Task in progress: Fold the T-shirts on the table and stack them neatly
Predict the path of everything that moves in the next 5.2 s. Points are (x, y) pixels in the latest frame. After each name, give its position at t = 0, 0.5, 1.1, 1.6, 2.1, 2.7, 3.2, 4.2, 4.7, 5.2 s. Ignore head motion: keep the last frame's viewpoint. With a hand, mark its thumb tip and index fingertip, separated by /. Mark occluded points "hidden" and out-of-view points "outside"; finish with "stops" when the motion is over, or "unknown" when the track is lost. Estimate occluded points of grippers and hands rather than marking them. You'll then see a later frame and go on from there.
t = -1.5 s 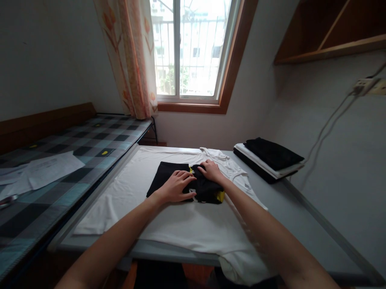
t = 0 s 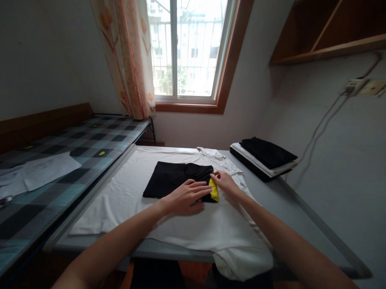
black T-shirt with yellow and white print: (182, 181) (184, 179) (207, 178) (189, 180) (187, 179) (188, 179) (189, 180) (220, 176) (255, 130) (269, 151)
left hand: (203, 206)/(213, 193) (202, 200)/(208, 191) (195, 189)/(198, 180) (181, 170)/(175, 160) (180, 193)/(185, 168) (173, 190)/(183, 178) (184, 183)/(186, 179) (179, 177)/(182, 176) (180, 181)/(182, 181) (180, 184)/(182, 181)
right hand: (211, 174)/(213, 178) (211, 171)/(212, 166) (226, 168)/(228, 163) (188, 180)/(186, 170) (188, 181)/(187, 170) (189, 182)/(188, 171) (199, 170)/(200, 171) (227, 171)/(228, 167) (266, 129)/(270, 124) (276, 152)/(290, 145)

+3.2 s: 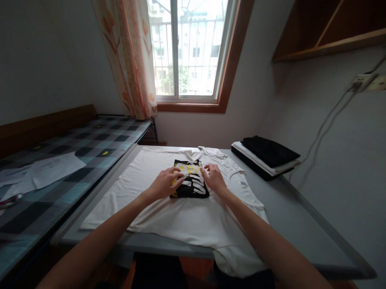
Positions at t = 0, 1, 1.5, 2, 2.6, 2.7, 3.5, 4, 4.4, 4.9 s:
black T-shirt with yellow and white print: (190, 179) (220, 175) (255, 128) (270, 149) stops
white T-shirt: (185, 204) (185, 204) (185, 204) (185, 204) (185, 192) (185, 188) (183, 157) (185, 152) (184, 153) (183, 156)
left hand: (184, 181)/(186, 178) (180, 176)/(182, 175) (180, 180)/(183, 180) (181, 183)/(183, 179) (150, 185)/(148, 173) (148, 182)/(146, 171) (162, 154)/(157, 148) (158, 149)/(156, 146) (155, 153)/(155, 153) (154, 163)/(153, 163)
right hand: (199, 169)/(201, 170) (228, 169)/(229, 166) (266, 127)/(270, 122) (277, 150)/(292, 144) (223, 189)/(222, 177) (222, 185)/(221, 174) (211, 156)/(213, 150) (216, 152)/(216, 148) (220, 154)/(220, 156) (215, 167)/(216, 163)

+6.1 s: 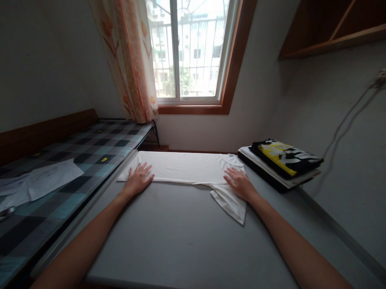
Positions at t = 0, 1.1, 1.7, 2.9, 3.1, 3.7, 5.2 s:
white T-shirt: (188, 169) (187, 170) (186, 170) (184, 168) (184, 169) (184, 169) (181, 177)
left hand: (152, 175)/(151, 167) (152, 176)/(153, 170) (209, 209)/(214, 203) (205, 184)/(207, 179) (206, 190)/(209, 185) (171, 182)/(173, 181) (108, 172)/(107, 172)
right hand: (225, 177)/(223, 171) (213, 199)/(218, 198) (219, 203)/(220, 205) (234, 181)/(230, 177) (235, 181)/(234, 177) (244, 184)/(239, 183) (258, 184)/(253, 185)

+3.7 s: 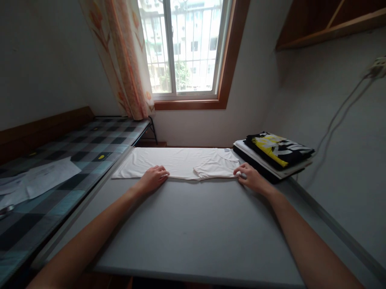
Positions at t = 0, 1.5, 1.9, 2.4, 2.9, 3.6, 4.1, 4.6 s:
white T-shirt: (179, 164) (176, 171) (178, 170) (179, 170) (180, 176) (180, 185) stops
left hand: (167, 177)/(169, 176) (104, 168)/(103, 169) (123, 162)/(122, 165) (139, 163)/(139, 159) (145, 177)/(147, 168) (136, 181)/(140, 175) stops
right hand: (238, 177)/(234, 176) (251, 176)/(246, 177) (240, 173)/(237, 171) (223, 173)/(222, 168) (224, 185)/(221, 175) (216, 161)/(215, 160) (207, 150)/(212, 142) (211, 148)/(209, 139)

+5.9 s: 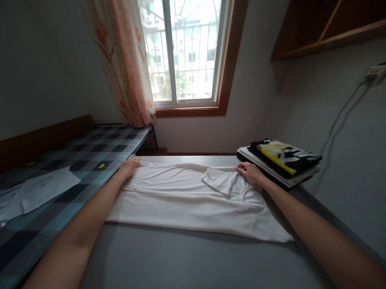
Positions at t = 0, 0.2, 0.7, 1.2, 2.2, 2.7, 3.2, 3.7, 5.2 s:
white T-shirt: (187, 195) (187, 192) (186, 195) (185, 196) (186, 195) (187, 195) (192, 196) (205, 197) (209, 197)
left hand: (135, 166)/(141, 162) (134, 160)/(137, 160) (121, 182)/(122, 182) (120, 186)/(122, 185) (132, 184)/(135, 180) (127, 185)/(121, 187) (143, 178)/(139, 172) (184, 186)/(183, 178) (187, 185)/(190, 182)
right hand: (237, 169)/(236, 170) (238, 163)/(237, 164) (257, 189)/(253, 192) (255, 191)/(251, 193) (230, 187)/(229, 178) (232, 187)/(230, 178) (232, 187)/(230, 178) (233, 187)/(231, 179) (246, 183)/(250, 177)

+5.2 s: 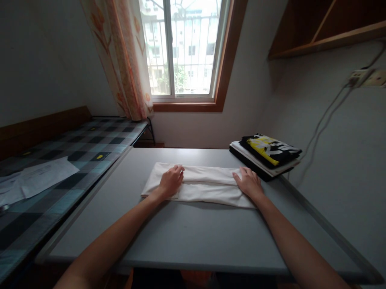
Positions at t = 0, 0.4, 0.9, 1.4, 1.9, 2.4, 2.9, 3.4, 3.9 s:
white T-shirt: (202, 185) (202, 185) (203, 184) (205, 184) (183, 182) (183, 182) (183, 182) (183, 182) (186, 184)
left hand: (182, 173)/(185, 171) (185, 180)/(185, 171) (180, 177)/(184, 173) (186, 175)/(186, 175) (182, 175)/(183, 176) (192, 198)/(194, 188) (192, 194)/(196, 188) (198, 183)/(201, 182) (195, 198)/(202, 191)
right hand: (236, 173)/(240, 168) (239, 173)/(244, 172) (241, 179)/(242, 180) unknown

